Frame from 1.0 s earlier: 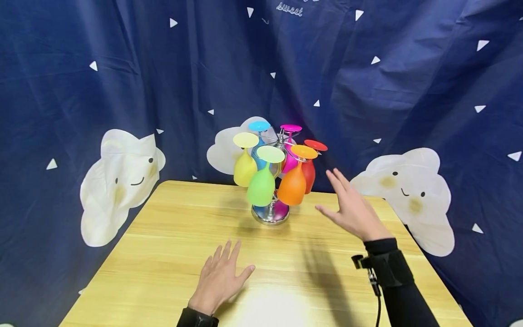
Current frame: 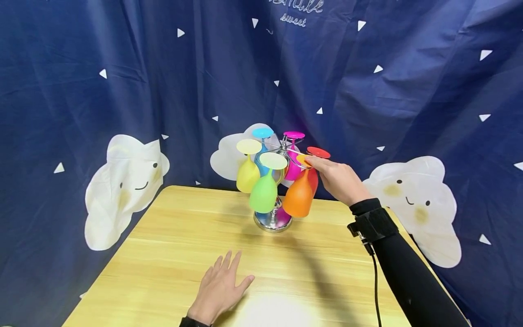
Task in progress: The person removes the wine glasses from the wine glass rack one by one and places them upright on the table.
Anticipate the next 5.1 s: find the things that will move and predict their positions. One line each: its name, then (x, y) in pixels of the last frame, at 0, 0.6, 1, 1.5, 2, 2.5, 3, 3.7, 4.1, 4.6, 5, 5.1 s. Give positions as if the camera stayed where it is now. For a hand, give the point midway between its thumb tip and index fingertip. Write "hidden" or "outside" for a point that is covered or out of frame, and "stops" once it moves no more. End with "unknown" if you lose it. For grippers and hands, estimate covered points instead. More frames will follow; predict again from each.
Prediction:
orange plastic wine glass: (300, 192) (288, 187) (293, 180) (306, 186) (302, 215) (295, 221) (290, 226) (204, 213) (180, 206) (175, 207) (175, 205) (167, 207)
right hand: (311, 166) (299, 158) (308, 151) (332, 161) (336, 200) (322, 229) (312, 243) (327, 243) (330, 245) (335, 242) (336, 221) (336, 214)

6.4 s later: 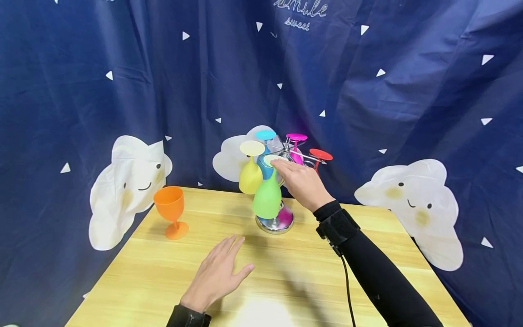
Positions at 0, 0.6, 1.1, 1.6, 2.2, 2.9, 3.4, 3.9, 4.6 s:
green plastic wine glass: (268, 194) (259, 189) (265, 183) (281, 194) (280, 220) (279, 225) (265, 223) (203, 225) (157, 234)
right hand: (277, 170) (269, 160) (276, 155) (298, 170) (320, 203) (297, 240) (293, 244) (304, 245) (318, 238)

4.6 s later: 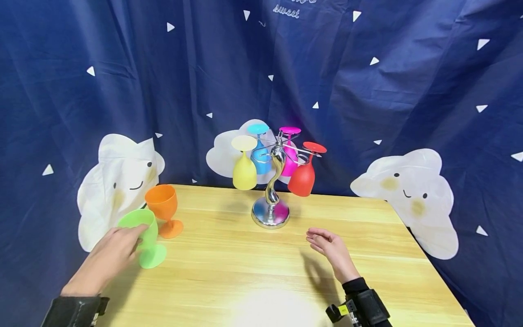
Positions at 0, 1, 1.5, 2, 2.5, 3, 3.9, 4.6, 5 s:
red plastic wine glass: (303, 176) (303, 176) (295, 175) (297, 178) (292, 167) (299, 162) (300, 210) (272, 219) (238, 222)
left hand: (140, 242) (175, 231) (212, 249) (212, 258) (218, 261) (223, 261) (246, 242) (271, 233) (235, 233)
right hand: (313, 233) (325, 153) (314, 150) (315, 151) (306, 141) (317, 136) (329, 212) (291, 238) (297, 240)

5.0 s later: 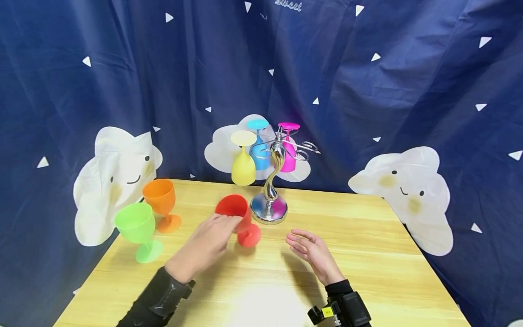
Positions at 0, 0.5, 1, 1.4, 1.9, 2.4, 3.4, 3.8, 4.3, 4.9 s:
red plastic wine glass: (239, 218) (192, 215) (189, 219) (189, 218) stops
magenta plastic wine glass: (288, 154) (288, 154) (288, 154) (288, 154) (288, 154) (288, 154) (305, 163) (310, 178) (315, 185) (315, 186)
chrome wine glass rack: (271, 180) (271, 180) (271, 180) (271, 180) (271, 180) (272, 179) (274, 185) (273, 189) (276, 191) (278, 190)
left hand: (234, 229) (188, 222) (184, 225) (186, 220) (202, 226) (219, 257) (233, 262) (237, 256) (260, 205) (289, 173)
right hand: (295, 235) (301, 238) (303, 237) (299, 232) (286, 193) (277, 157) (275, 162) (273, 170) (271, 170) (286, 218)

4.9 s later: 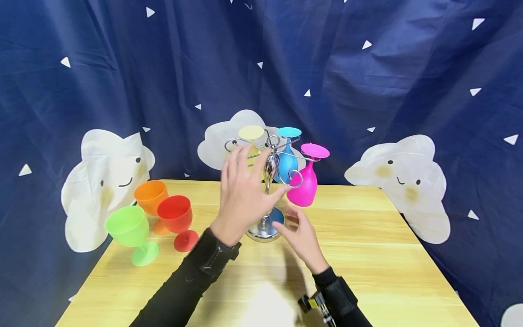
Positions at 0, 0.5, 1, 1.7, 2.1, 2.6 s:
magenta plastic wine glass: (304, 183) (304, 183) (302, 190) (277, 206) (256, 206) (240, 194)
chrome wine glass rack: (268, 187) (271, 180) (266, 187) (260, 185) (256, 183) (265, 184)
left hand: (279, 169) (292, 179) (271, 189) (250, 171) (244, 156) (246, 147)
right hand: (280, 214) (287, 236) (285, 239) (290, 242) (292, 242) (297, 241)

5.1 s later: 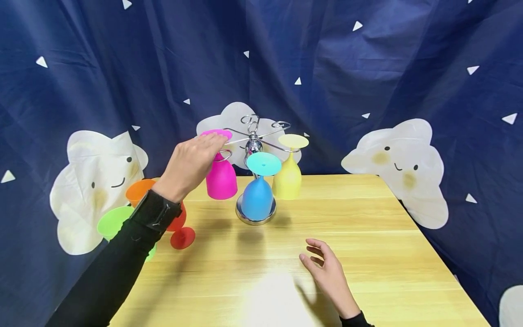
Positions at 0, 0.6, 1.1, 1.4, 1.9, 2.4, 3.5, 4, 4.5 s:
magenta plastic wine glass: (221, 174) (235, 169) (227, 191) (226, 213) (246, 234) (258, 234) (295, 230) (344, 196) (358, 188)
left hand: (221, 147) (237, 147) (228, 168) (206, 177) (204, 208) (229, 239) (243, 243) (243, 256) (243, 260)
right hand: (302, 248) (305, 249) (302, 250) (303, 247) (308, 228) (278, 252) (305, 244) (354, 200) (365, 187)

